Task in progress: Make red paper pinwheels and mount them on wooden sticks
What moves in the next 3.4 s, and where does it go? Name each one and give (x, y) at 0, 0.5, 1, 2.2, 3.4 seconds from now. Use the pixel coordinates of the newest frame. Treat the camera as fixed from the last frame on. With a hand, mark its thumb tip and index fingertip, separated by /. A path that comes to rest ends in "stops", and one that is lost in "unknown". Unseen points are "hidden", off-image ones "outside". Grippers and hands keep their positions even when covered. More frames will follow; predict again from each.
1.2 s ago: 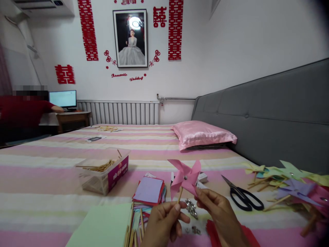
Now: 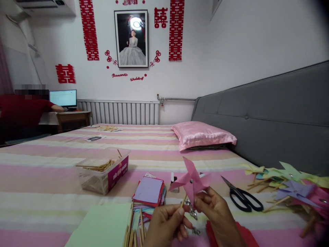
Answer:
pink paper pinwheel on a wooden stick: (191, 182) (192, 185) (199, 188) (181, 174) (187, 182)
left hand: (187, 206)/(191, 209) (186, 208)/(190, 217) (191, 213)/(196, 223) (180, 203)/(184, 209) (191, 208)/(190, 220)
right hand: (192, 196)/(194, 188) (208, 185)/(209, 177) (198, 190)/(196, 186) (197, 190)/(193, 188) (181, 207)/(183, 212)

